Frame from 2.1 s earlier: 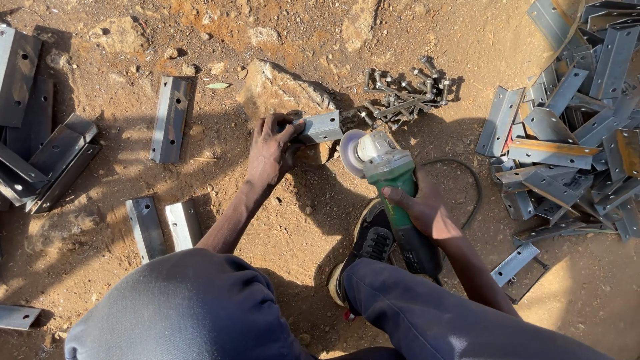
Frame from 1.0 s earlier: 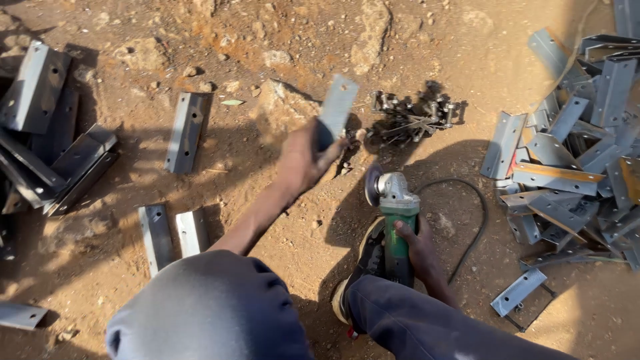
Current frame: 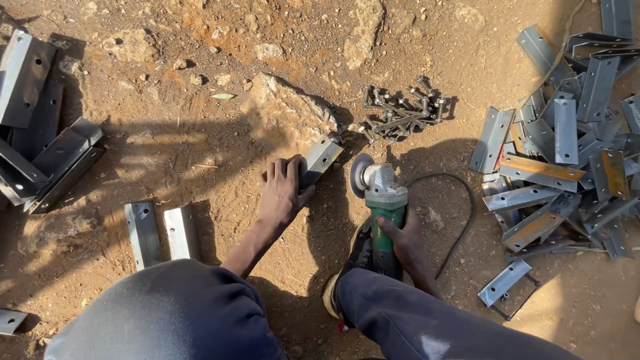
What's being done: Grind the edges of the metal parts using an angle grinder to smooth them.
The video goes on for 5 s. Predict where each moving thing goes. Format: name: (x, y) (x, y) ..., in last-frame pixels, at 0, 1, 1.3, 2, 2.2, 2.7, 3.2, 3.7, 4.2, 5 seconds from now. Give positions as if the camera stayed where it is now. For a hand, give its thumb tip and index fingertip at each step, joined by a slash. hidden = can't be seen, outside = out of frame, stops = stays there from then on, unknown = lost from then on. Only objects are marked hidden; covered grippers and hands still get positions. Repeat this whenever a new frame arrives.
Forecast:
green angle grinder: (386, 215) (377, 205) (382, 207) (381, 202) (377, 193) (396, 225) (398, 219) (397, 217) (372, 191) (377, 191)
steel angle bracket with holes: (314, 165) (316, 161) (318, 161) (323, 169) (322, 171) (318, 167) (294, 159) (309, 147) (303, 149) (302, 150)
left hand: (312, 190)/(295, 163) (314, 187)/(302, 164) (313, 186)/(301, 164) (311, 189)/(304, 174) (309, 189)/(304, 178) (313, 189)/(300, 173) (291, 172)/(285, 158) (299, 155)/(300, 154) (301, 174)/(285, 156) (299, 174)/(285, 157)
right hand: (373, 217)/(393, 192) (359, 205)/(386, 176) (363, 207)/(395, 179) (361, 208)/(397, 175) (359, 193)/(391, 160) (379, 219)/(410, 195) (382, 217)/(406, 195) (379, 219)/(407, 190) (351, 190)/(386, 159) (357, 192)/(391, 159)

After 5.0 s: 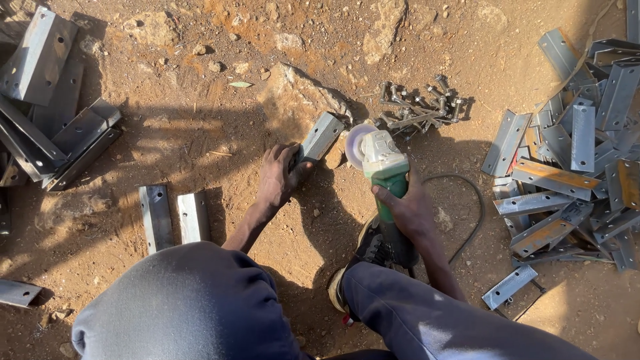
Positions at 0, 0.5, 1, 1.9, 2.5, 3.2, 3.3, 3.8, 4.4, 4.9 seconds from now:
green angle grinder: (390, 187) (393, 193) (377, 182) (407, 221) (397, 209) (402, 207) (399, 200) (391, 185) (395, 194) (388, 184)
steel angle bracket with holes: (316, 142) (319, 152) (322, 160) (442, 126) (492, 137) (564, 152) stops
steel angle bracket with holes: (193, 218) (193, 218) (193, 218) (193, 218) (190, 218) (333, 142) (329, 145) (330, 147) (331, 152) (332, 157)
left hand: (311, 166)/(298, 149) (317, 176)/(302, 156) (313, 183)/(305, 164) (425, 175)/(413, 138) (215, 229)/(162, 226) (330, 165)/(314, 135) (324, 174)/(309, 145) (323, 177)/(313, 157) (326, 181)/(317, 159) (315, 179)/(319, 159)
right hand: (371, 187)/(405, 156) (372, 192)/(404, 161) (352, 180)/(392, 144) (391, 209)/(423, 192) (387, 205)/(404, 179) (386, 203)/(420, 176) (382, 199)/(418, 171) (373, 182)/(403, 155) (376, 195)/(416, 162) (370, 184)/(408, 152)

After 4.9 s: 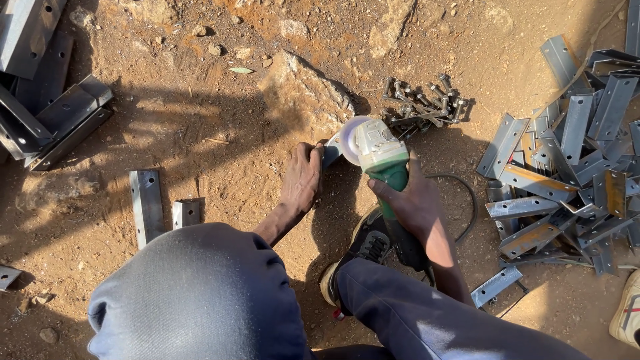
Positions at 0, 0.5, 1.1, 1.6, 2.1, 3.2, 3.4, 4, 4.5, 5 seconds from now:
green angle grinder: (388, 180) (403, 212) (405, 218) (403, 197) (387, 180) (386, 182) (391, 173) (389, 195) (378, 194) (378, 186)
steel angle bracket with holes: (331, 151) (315, 136) (312, 141) (319, 129) (317, 131) (318, 135) (316, 138) (316, 130) (317, 129) (311, 128)
left hand: (313, 172)/(318, 152) (334, 155)/(319, 147) (304, 151)/(308, 147) (307, 143)/(304, 126) (295, 147)/(296, 125) (297, 157)/(298, 129) (297, 158)/(297, 130) (308, 155)/(299, 127) stops
right hand: (371, 180)/(409, 150) (383, 209)/(415, 182) (391, 211)/(424, 193) (382, 192)/(417, 164) (366, 174)/(401, 146) (366, 177)/(391, 154) (376, 164)/(385, 153) (368, 196)/(403, 161) (362, 192)/(395, 159) (359, 185)/(394, 155)

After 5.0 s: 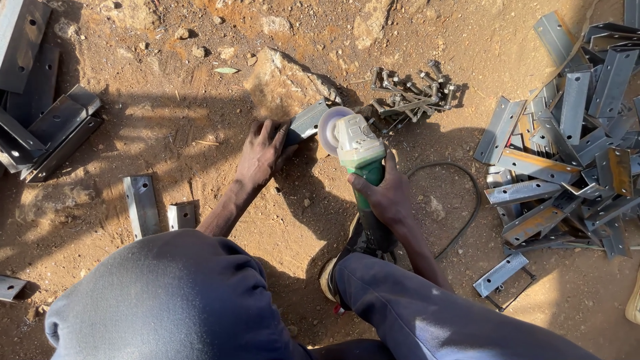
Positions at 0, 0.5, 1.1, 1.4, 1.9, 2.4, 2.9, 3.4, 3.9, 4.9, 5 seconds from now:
green angle grinder: (367, 177) (384, 213) (369, 203) (355, 207) (380, 207) (376, 178) (364, 165) (389, 174) (378, 176) (392, 197) (392, 197)
steel angle bracket with holes: (303, 124) (403, 85) (469, 130) (509, 157) (589, 211) stops
steel angle bracket with holes: (181, 217) (181, 217) (181, 232) (186, 228) (294, 161) (314, 139) (312, 138) (316, 140) (316, 142) (281, 131) (293, 129)
left hand: (295, 146)/(288, 125) (377, 136)/(371, 94) (185, 237)/(156, 248) (188, 249)/(162, 252) (302, 173)/(296, 133) (309, 164)/(298, 152) (309, 164)/(299, 152) (309, 165)/(300, 150) (315, 168)/(302, 147) (289, 132)/(294, 137) (315, 136)/(326, 149)
right hand: (346, 176)/(382, 145) (368, 211)/(402, 186) (356, 209)/(372, 188) (335, 211)/(370, 177) (361, 208)/(398, 178) (354, 176)/(392, 147) (345, 164)/(378, 133) (372, 172)/(404, 148) (355, 180)/(391, 146) (374, 192)/(406, 168) (376, 195)/(409, 176)

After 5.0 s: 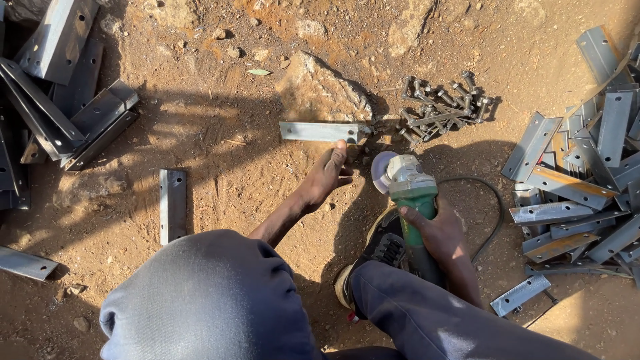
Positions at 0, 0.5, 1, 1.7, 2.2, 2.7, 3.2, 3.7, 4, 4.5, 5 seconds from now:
green angle grinder: (417, 208) (421, 206) (427, 208) (413, 190) (399, 179) (414, 202) (412, 195) (422, 199) (409, 188) (428, 212) (419, 223)
steel angle bracket with holes: (320, 132) (338, 154) (343, 119) (349, 142) (345, 137) (344, 143) (346, 148) (350, 148) (344, 151) (324, 131) hidden
left hand: (343, 142)/(351, 155) (313, 156)/(315, 152) (330, 176)/(340, 144) (334, 170)/(333, 146) (334, 170)/(332, 143) (331, 174)/(324, 146) (329, 179)/(325, 164) (331, 178)/(326, 164) (331, 175)/(328, 162) (320, 164)/(310, 150) (413, 153)/(412, 92)
right hand: (401, 206)/(435, 187) (401, 201)/(437, 184) (402, 205)/(429, 182) (396, 186)/(432, 163) (381, 177)/(419, 148) (396, 197)/(432, 168) (391, 195)/(428, 164) (404, 195)/(432, 168) (392, 188)/(414, 162) (414, 210)/(423, 200) (416, 222)/(419, 212)

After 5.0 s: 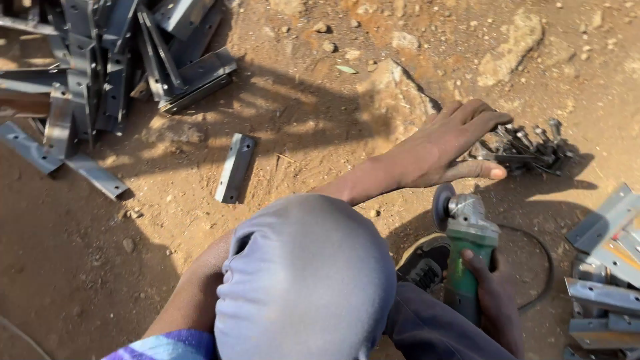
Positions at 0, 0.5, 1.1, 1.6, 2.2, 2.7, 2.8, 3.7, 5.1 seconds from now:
green angle grinder: (468, 255) (459, 225) (469, 245) (473, 236) (478, 233) (471, 213) (472, 216) (465, 220) (466, 216)
steel angle bracket with holes: (236, 168) (238, 161) (365, 154) (426, 186) (407, 158) (402, 155) (405, 156) (412, 161) (410, 163)
left hand: (498, 175)/(512, 117) (245, 182)/(220, 176) (361, 173)/(365, 162) (413, 204)/(403, 180) (400, 178)/(393, 156) (399, 187)/(393, 161) (394, 179)/(390, 164) (398, 183)/(393, 172) (396, 188)/(394, 175)
right hand: (466, 252)/(469, 244) (432, 230)/(455, 210) (455, 243)/(484, 228) (462, 225)/(496, 221) (465, 222)/(504, 213) (450, 203)/(497, 190) (452, 205)/(498, 193) (444, 207)/(490, 198) (450, 207)/(489, 192)

